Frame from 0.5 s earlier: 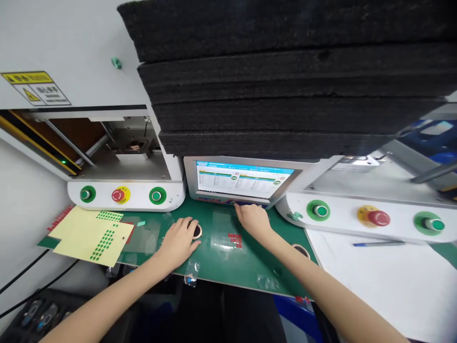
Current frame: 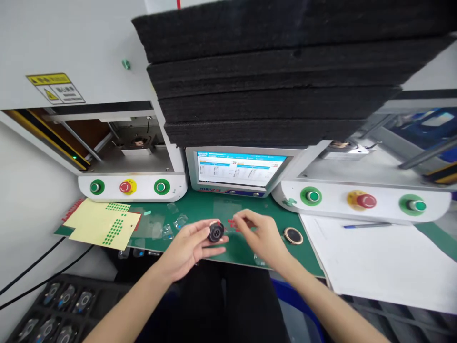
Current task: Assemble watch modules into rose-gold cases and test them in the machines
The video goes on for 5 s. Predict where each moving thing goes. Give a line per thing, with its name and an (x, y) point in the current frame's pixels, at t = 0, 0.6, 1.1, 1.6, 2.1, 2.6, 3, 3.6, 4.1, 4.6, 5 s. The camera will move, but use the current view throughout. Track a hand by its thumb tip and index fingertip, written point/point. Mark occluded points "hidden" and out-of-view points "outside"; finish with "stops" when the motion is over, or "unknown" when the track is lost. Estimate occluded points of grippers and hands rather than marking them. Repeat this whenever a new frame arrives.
rose-gold watch case: (216, 232) outside outside outside (150, 309) (170, 297) (191, 311) (194, 319) (211, 313) outside outside
clear protective film with blue tab: (195, 252) (195, 252) (195, 252) (195, 252) (195, 252) (196, 256) (192, 321) hidden hidden hidden hidden
left hand: (212, 225)/(220, 224) outside outside outside (151, 310)/(150, 300) (171, 291)/(174, 289) (189, 297)/(199, 303) (197, 309)/(205, 312) (213, 309)/(214, 293) (280, 327)/(270, 309) (277, 333)/(269, 315)
right hand: (232, 214)/(233, 225) outside unknown

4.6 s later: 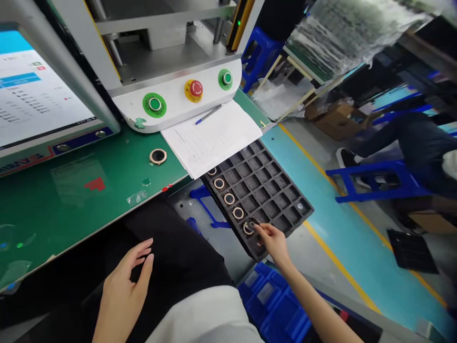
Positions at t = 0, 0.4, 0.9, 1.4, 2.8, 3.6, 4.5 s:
rose-gold watch case: (253, 225) (260, 244) (253, 253) stops
rose-gold watch case: (158, 156) (158, 156) (158, 156) (159, 164) outside outside outside
left hand: (151, 254)/(151, 243) (153, 259)/(153, 247) (131, 276)/(136, 265) (97, 315)/(113, 291) outside outside outside
right hand: (250, 223)/(250, 225) (254, 245)/(257, 243) (244, 222)/(249, 215) (147, 170)/(152, 151) outside outside outside

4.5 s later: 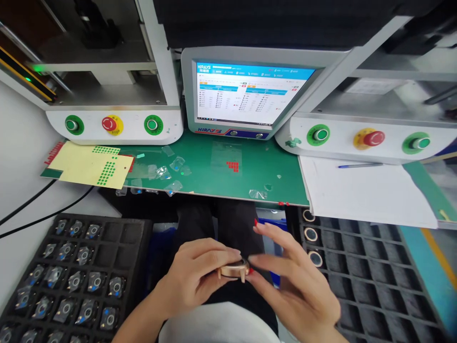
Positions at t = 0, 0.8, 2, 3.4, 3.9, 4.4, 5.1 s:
rose-gold watch case: (234, 271) (238, 257) (204, 213) (246, 245) hidden hidden (340, 217)
clear protective film: (258, 194) (258, 194) (274, 208) hidden hidden hidden hidden
left hand: (235, 275)/(248, 259) (241, 254)/(248, 243) (214, 202)/(211, 207) (259, 239)/(261, 219) (272, 249)/(275, 238) (271, 247)/(270, 238) (255, 245)/(256, 237)
right hand: (250, 267)/(252, 266) (260, 249)/(254, 255) (270, 201)/(288, 186) (266, 239)/(284, 214) (344, 225)/(358, 221) (329, 202)/(340, 200) (319, 222)/(333, 218)

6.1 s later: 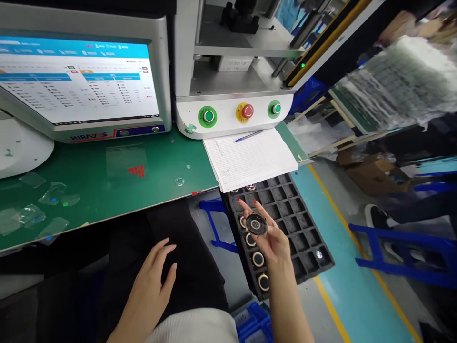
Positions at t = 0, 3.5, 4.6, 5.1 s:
left hand: (172, 260)/(176, 248) outside (71, 250)/(65, 247) outside
right hand: (262, 222)/(252, 203) (159, 256)/(166, 239) (162, 252)/(165, 239) unknown

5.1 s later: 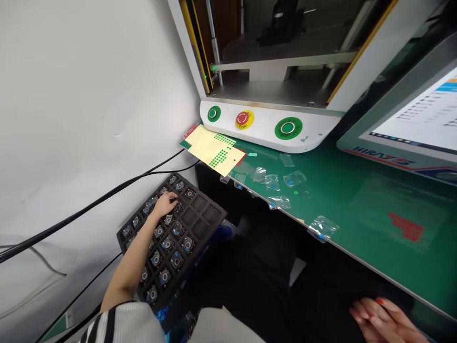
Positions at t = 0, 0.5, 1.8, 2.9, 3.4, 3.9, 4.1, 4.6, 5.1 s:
rose-gold watch case: (189, 193) (189, 193) (189, 193) (205, 201) (352, 309) outside outside outside outside
left hand: (180, 197)/(178, 194) (181, 201)/(181, 198) (372, 243)/(391, 241) (210, 202)/(206, 195) (358, 330)/(355, 313) outside outside outside outside

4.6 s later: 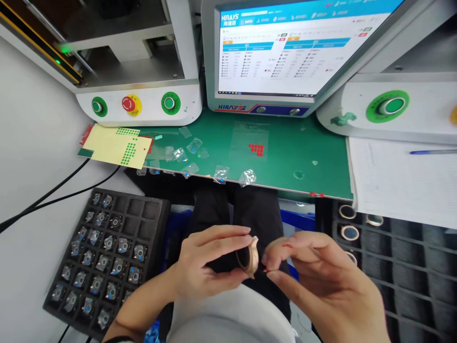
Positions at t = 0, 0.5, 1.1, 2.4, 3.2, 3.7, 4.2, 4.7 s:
rose-gold watch case: (248, 257) (256, 256) (257, 260) (250, 269) (283, 279) (300, 288) (265, 138) (231, 140)
left hand: (250, 270)/(260, 241) (255, 271)/(268, 245) (246, 280)/(261, 242) (257, 274)/(271, 274) (287, 288)/(304, 277) (288, 290)/(303, 275) (233, 146)/(234, 154) (219, 152)/(213, 142)
right hand: (269, 264)/(283, 251) (271, 262)/(284, 241) (274, 267)/(270, 219) (263, 266)/(260, 244) (293, 273)/(285, 255) (289, 273)/(297, 270) (300, 207)/(289, 212) (274, 212)/(267, 215)

